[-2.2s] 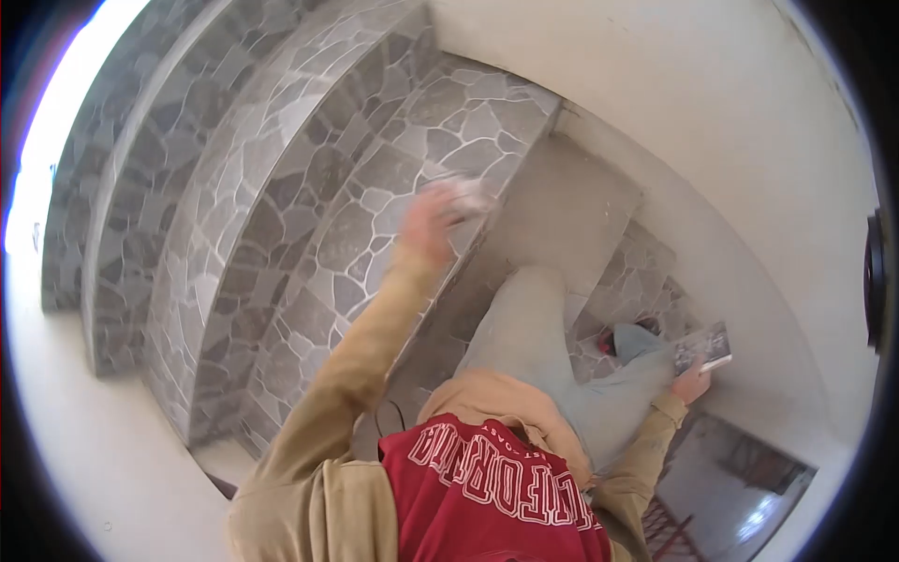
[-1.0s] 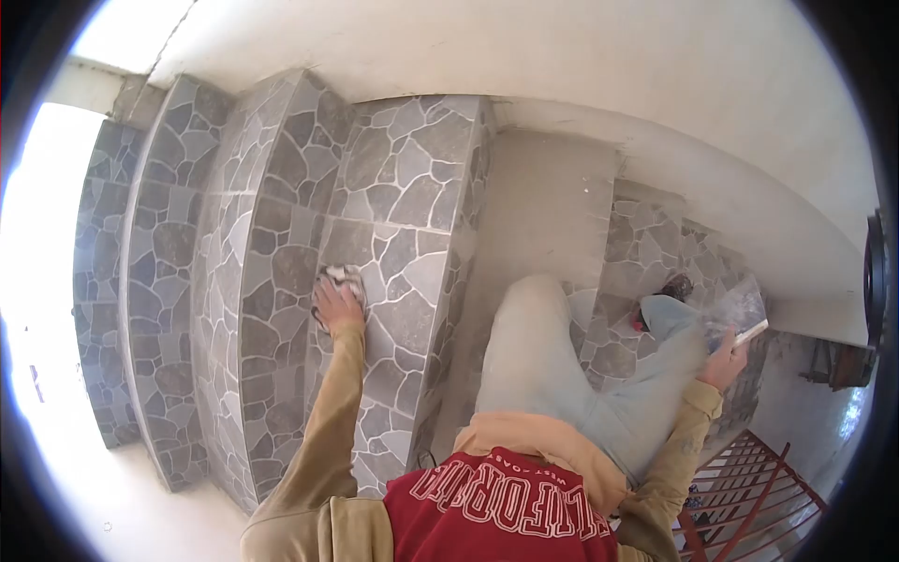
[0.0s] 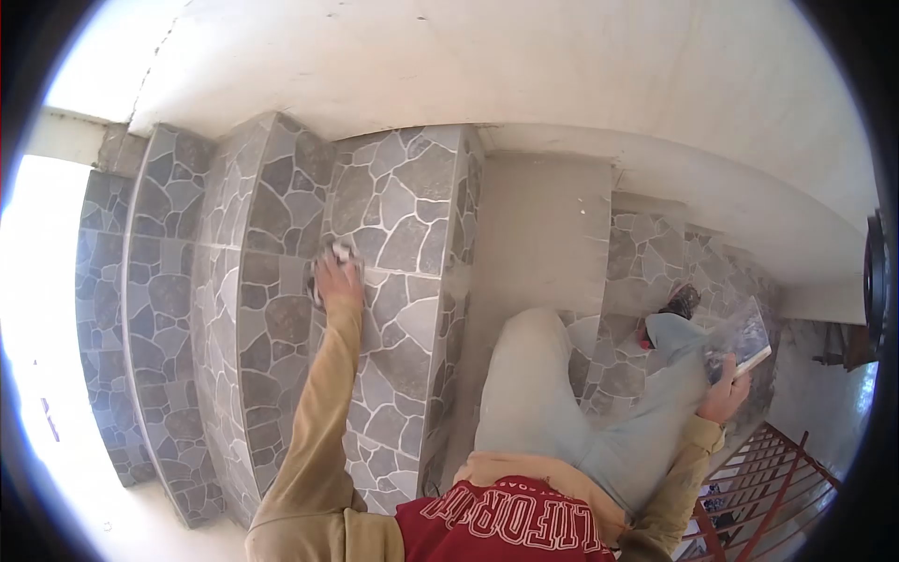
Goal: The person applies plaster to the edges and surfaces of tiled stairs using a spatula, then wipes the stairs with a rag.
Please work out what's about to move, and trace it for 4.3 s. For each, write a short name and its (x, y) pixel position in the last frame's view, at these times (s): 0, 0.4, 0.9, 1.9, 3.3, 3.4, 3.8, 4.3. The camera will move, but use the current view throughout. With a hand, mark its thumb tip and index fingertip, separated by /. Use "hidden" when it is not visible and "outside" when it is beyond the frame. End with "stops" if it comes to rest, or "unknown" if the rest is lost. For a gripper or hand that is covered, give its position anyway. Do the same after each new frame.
black-and-white patterned rag: (336, 271) (400, 147) (497, 200) (353, 251) (364, 251) (365, 251) (368, 227) (366, 225)
wide metal spatula with pale handle: (737, 341) (740, 353) (724, 338) (443, 331) (456, 274) (458, 245) (469, 202) (473, 145)
left hand: (351, 263)/(329, 251) (421, 132)/(405, 126) (480, 207)/(484, 190) (387, 236)/(373, 214) (386, 233)/(377, 212) (385, 234)/(376, 212) (390, 210)/(379, 189) (388, 206)/(379, 186)
right hand: (734, 356)/(728, 355) (733, 364)/(730, 360) (724, 350)/(719, 348) (445, 330)/(443, 315) (453, 293)/(450, 268) (455, 270)/(453, 248) (463, 226)/(463, 218) (470, 160)/(474, 154)

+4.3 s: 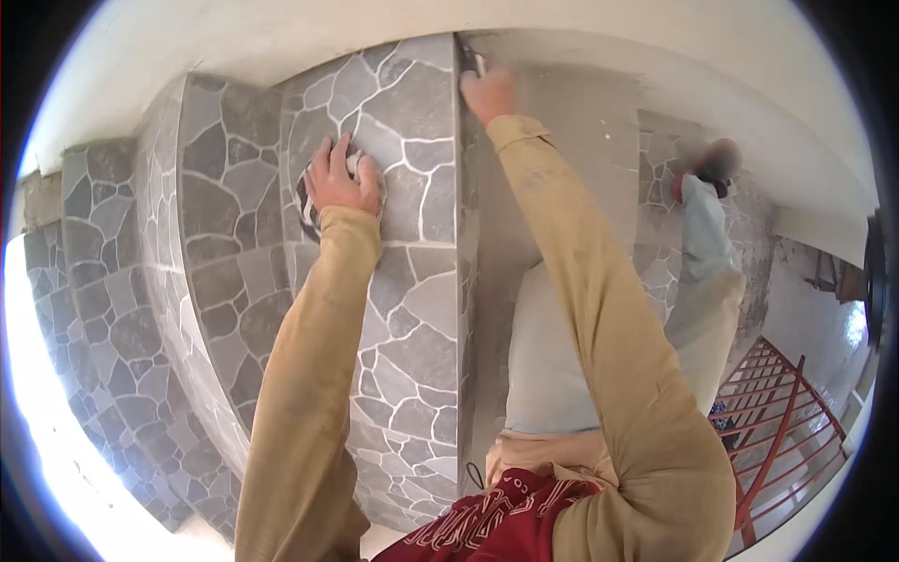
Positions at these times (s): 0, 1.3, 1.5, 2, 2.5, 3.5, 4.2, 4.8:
wide metal spatula with pale handle: (471, 59) (471, 166) (474, 56) (473, 113) (472, 106) (470, 69) (464, 79) (465, 89)
right hand: (469, 79)/(472, 70) (476, 166)/(468, 141) (474, 84)/(468, 64) (486, 124)/(468, 93) (478, 106)/(465, 79) (482, 92)/(466, 63) (473, 83)/(465, 49) (470, 96)/(462, 67)

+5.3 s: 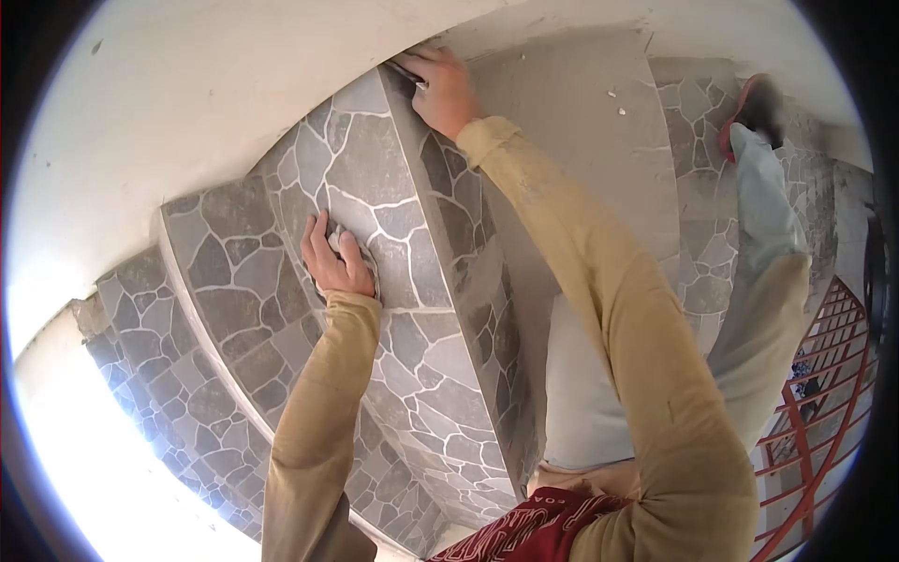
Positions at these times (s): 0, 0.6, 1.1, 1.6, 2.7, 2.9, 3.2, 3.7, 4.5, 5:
wide metal spatula with pale handle: (409, 72) (426, 171) (471, 318) (456, 243) (456, 249) (425, 134) (462, 258) (503, 318) (479, 232) (492, 288)
right hand: (420, 92)/(392, 61) (452, 197)/(422, 166) (480, 328)/(462, 310) (470, 274)/(449, 252) (458, 251)/(443, 228) (439, 158)/(425, 135) (461, 244)/(439, 218) (509, 310)/(497, 285) (467, 237)/(469, 218) (476, 244)/(483, 231)

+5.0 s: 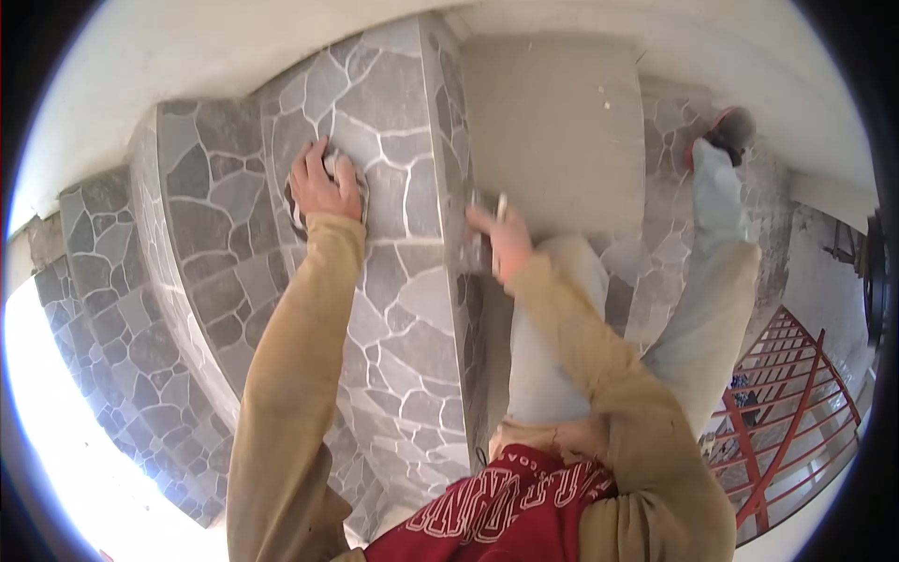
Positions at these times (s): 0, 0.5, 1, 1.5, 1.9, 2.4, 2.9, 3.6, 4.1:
wide metal spatula with pale handle: (476, 232) (456, 140) (476, 208) (471, 158) (468, 152) (494, 213) (468, 243) (478, 217) (479, 229)
right hand: (469, 187)/(474, 179) (454, 143)/(463, 128) (467, 158)/(483, 137) (458, 119)/(467, 112) (456, 106)/(459, 108) (490, 203)/(505, 182) (467, 240)/(474, 234) (476, 217)/(486, 219) (479, 227)/(492, 227)

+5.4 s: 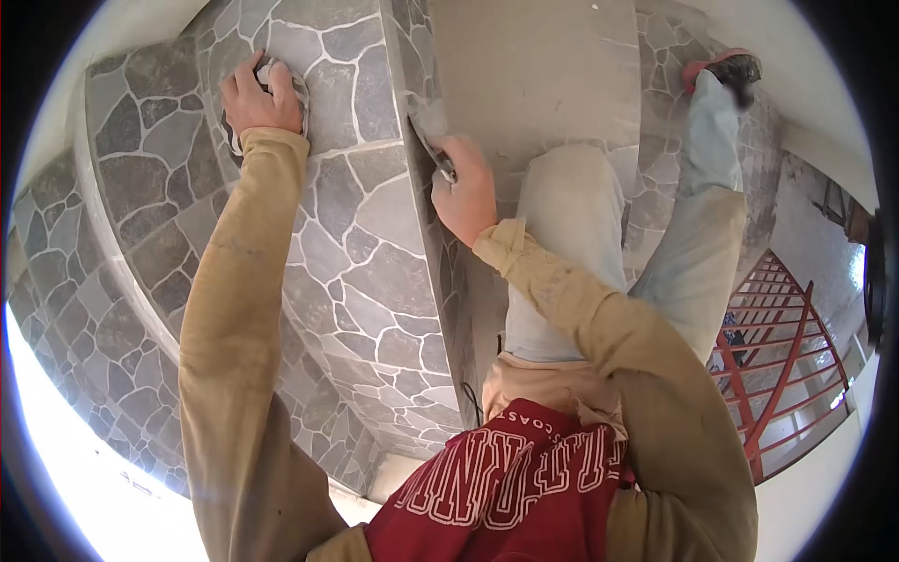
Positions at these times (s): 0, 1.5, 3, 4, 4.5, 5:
wide metal spatula with pale handle: (430, 140) (420, 74) (454, 109) (596, 41) (626, 82) (725, 84)
left hand: (279, 66)/(259, 53) (279, 67)/(261, 53) (280, 65)/(260, 53) (273, 66)/(256, 52) (276, 59)/(264, 39) (457, 200)/(433, 168)
right hand: (440, 194)/(432, 165) (435, 117)/(423, 95) (455, 112)/(458, 115) (601, 69)/(597, 54) (638, 104)/(628, 97) (733, 56)/(730, 82)

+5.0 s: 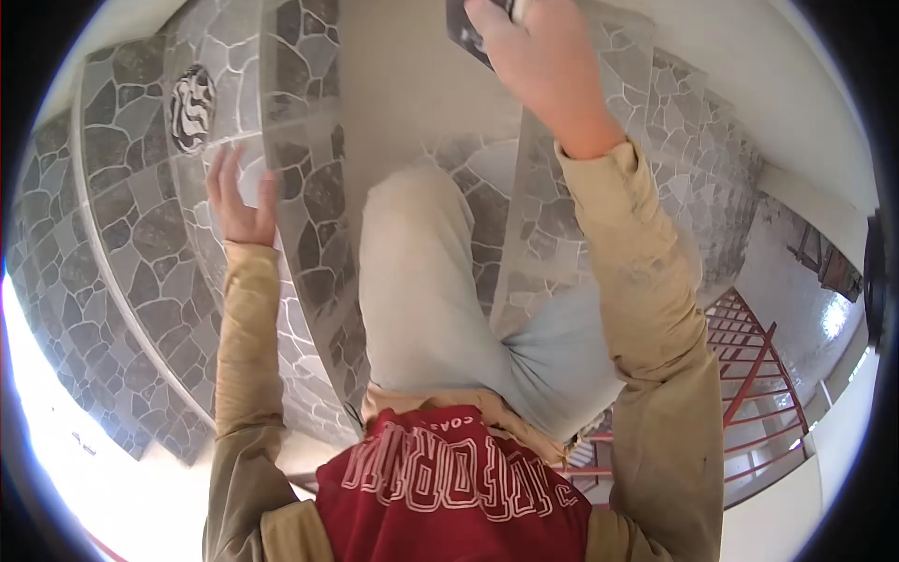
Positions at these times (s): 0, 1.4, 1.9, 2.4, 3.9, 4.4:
black-and-white patterned rag: (192, 108) (192, 108) (192, 108) (190, 106) (218, 193) (218, 192)
wide metal spatula with pale handle: (475, 25) (291, 151) (284, 134) (287, 126) (289, 134) (280, 160)
left hand: (282, 175)/(263, 150) (233, 153)/(209, 139) (224, 136)/(196, 123) (216, 133)/(192, 121) (246, 214)/(216, 196) (246, 214)/(218, 196)
right hand: outside/(497, 23) (319, 162)/(300, 142) (304, 176)/(278, 150) (305, 151)/(288, 125) (295, 168)/(277, 134) (289, 178)/(273, 138)

